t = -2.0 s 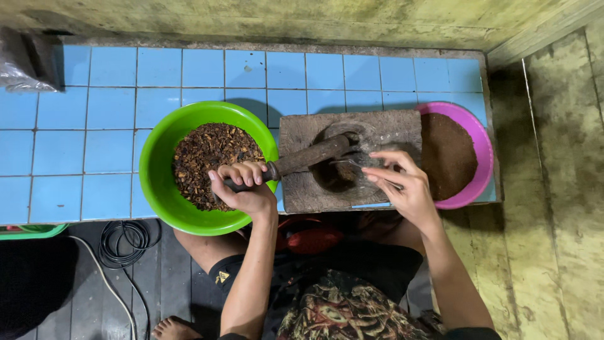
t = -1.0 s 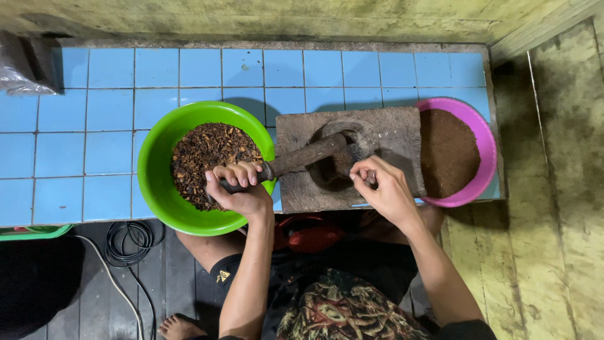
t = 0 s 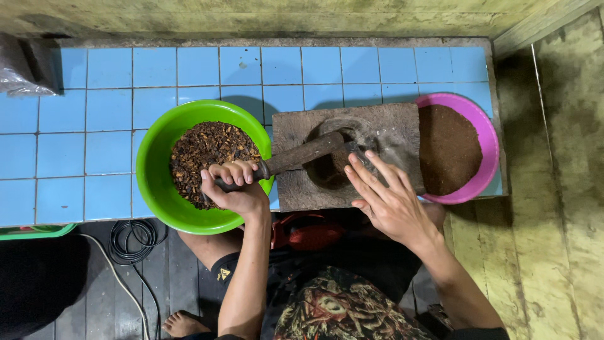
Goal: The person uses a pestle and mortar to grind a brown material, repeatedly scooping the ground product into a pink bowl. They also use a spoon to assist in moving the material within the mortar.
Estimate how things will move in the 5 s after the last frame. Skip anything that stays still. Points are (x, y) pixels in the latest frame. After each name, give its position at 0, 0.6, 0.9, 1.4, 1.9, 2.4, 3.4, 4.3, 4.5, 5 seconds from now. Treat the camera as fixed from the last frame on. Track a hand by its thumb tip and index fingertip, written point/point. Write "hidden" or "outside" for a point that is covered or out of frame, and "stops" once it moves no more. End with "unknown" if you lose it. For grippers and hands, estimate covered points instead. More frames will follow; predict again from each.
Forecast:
metal spoon: (368, 164) (363, 187) (360, 156) (355, 170) (364, 147) (355, 156) (351, 160) (359, 161) (375, 165) (361, 161)
right hand: (349, 204)/(343, 169) (360, 188)/(362, 183) (370, 164)/(367, 160) (361, 177)/(356, 174) (369, 157)/(366, 153) (352, 178)/(346, 172) (349, 178)/(343, 167) (365, 167)/(361, 166) (381, 165)/(378, 169) (364, 162)/(362, 163)

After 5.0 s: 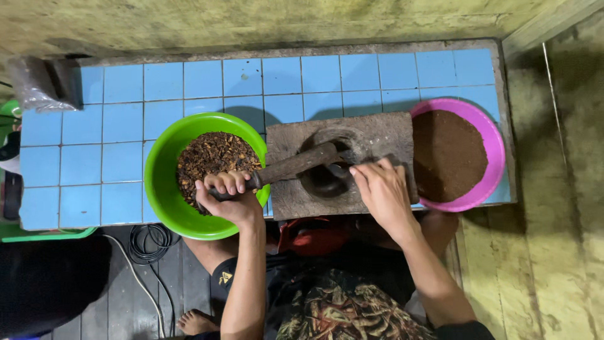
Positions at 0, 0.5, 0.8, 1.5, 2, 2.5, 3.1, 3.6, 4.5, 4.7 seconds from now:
metal spoon: (351, 171) (347, 165) (344, 183) (365, 150) (349, 157) (350, 171) (352, 164) (339, 184) (357, 162) (358, 167)
right hand: (353, 172)/(353, 173) (348, 179)/(345, 176) (350, 193)/(346, 189) (371, 164)/(366, 158) (357, 167)/(352, 166) (358, 176)/(359, 184) (362, 170)/(357, 168) (343, 199)/(341, 191) (362, 162)/(364, 164) (367, 168)/(367, 172)

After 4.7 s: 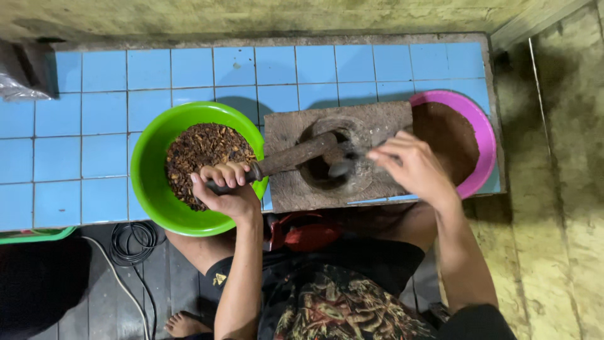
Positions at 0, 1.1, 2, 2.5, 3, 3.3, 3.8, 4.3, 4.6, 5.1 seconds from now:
dark metal pestle: (274, 163) (275, 165) (277, 165) (305, 157) (341, 158) (340, 155) (337, 161) (344, 150) (337, 148) (353, 148)
metal spoon: (361, 157) (350, 153) (370, 154) (393, 145) (397, 149) (402, 146) (401, 148) stops
left hand: (192, 180)/(221, 188) (192, 180)/(220, 188) (195, 178)/(222, 188) (278, 136)/(281, 167) (338, 144)/(339, 168) (332, 130)/(336, 162) (329, 134)/(334, 162) (330, 132)/(337, 157) (331, 123)/(332, 150) (344, 131)/(342, 157)
right hand: (370, 158)/(370, 162) (355, 152)/(357, 157) (374, 153)/(377, 153) (411, 148)/(398, 146) (412, 150)/(401, 148) (421, 152)/(413, 148) (420, 153)/(414, 150) (423, 152)/(413, 149) (416, 152)/(408, 150) (412, 151)/(406, 150)

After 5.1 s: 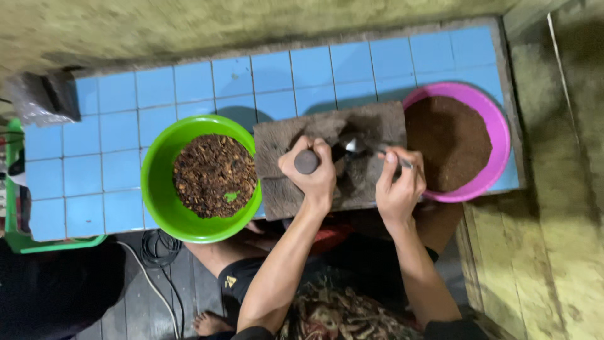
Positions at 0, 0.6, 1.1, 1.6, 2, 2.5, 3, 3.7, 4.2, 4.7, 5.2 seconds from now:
dark metal pestle: (326, 155) (319, 156) (304, 157) (312, 159) (314, 156) (308, 166) (304, 170) (303, 173) (320, 170) (306, 171) (311, 169)
left hand: (315, 139)/(315, 164) (306, 136)/(311, 161) (294, 139)/(296, 171) (308, 139)/(310, 163) (315, 144)/(311, 167) (302, 144)/(305, 171) (296, 148)/(298, 173) (297, 153)/(302, 177) (318, 155)/(316, 177) (300, 154)/(302, 182) (302, 153)/(306, 174)

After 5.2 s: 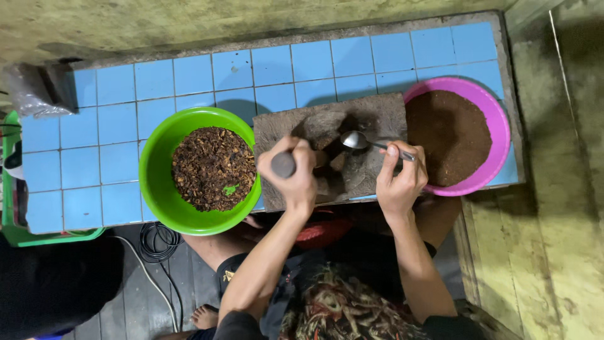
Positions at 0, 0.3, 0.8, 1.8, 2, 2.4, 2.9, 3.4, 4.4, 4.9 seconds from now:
dark metal pestle: (314, 159) (321, 150) (303, 151) (328, 154) (322, 149) (322, 149) (313, 153) (317, 147) (310, 149) (306, 157)
left hand: (305, 143)/(309, 164) (323, 136)/(328, 151) (293, 134)/(298, 162) (338, 140)/(333, 162) (327, 139)/(326, 157) (324, 135)/(324, 157) (311, 130)/(310, 156) (318, 129)/(317, 152) (306, 130)/(304, 158) (307, 136)/(304, 160)

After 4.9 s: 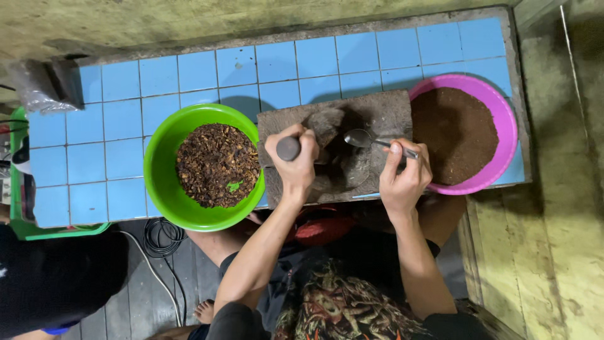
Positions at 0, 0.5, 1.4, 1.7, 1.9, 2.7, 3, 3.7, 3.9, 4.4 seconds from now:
left hand: (311, 133)/(308, 157) (306, 142)/(304, 169) (305, 135)/(308, 159) (290, 131)/(295, 164) (319, 140)/(317, 162) (311, 133)/(314, 157) (307, 131)/(307, 159) (294, 133)/(295, 161) (310, 137)/(310, 160) (302, 137)/(303, 163)

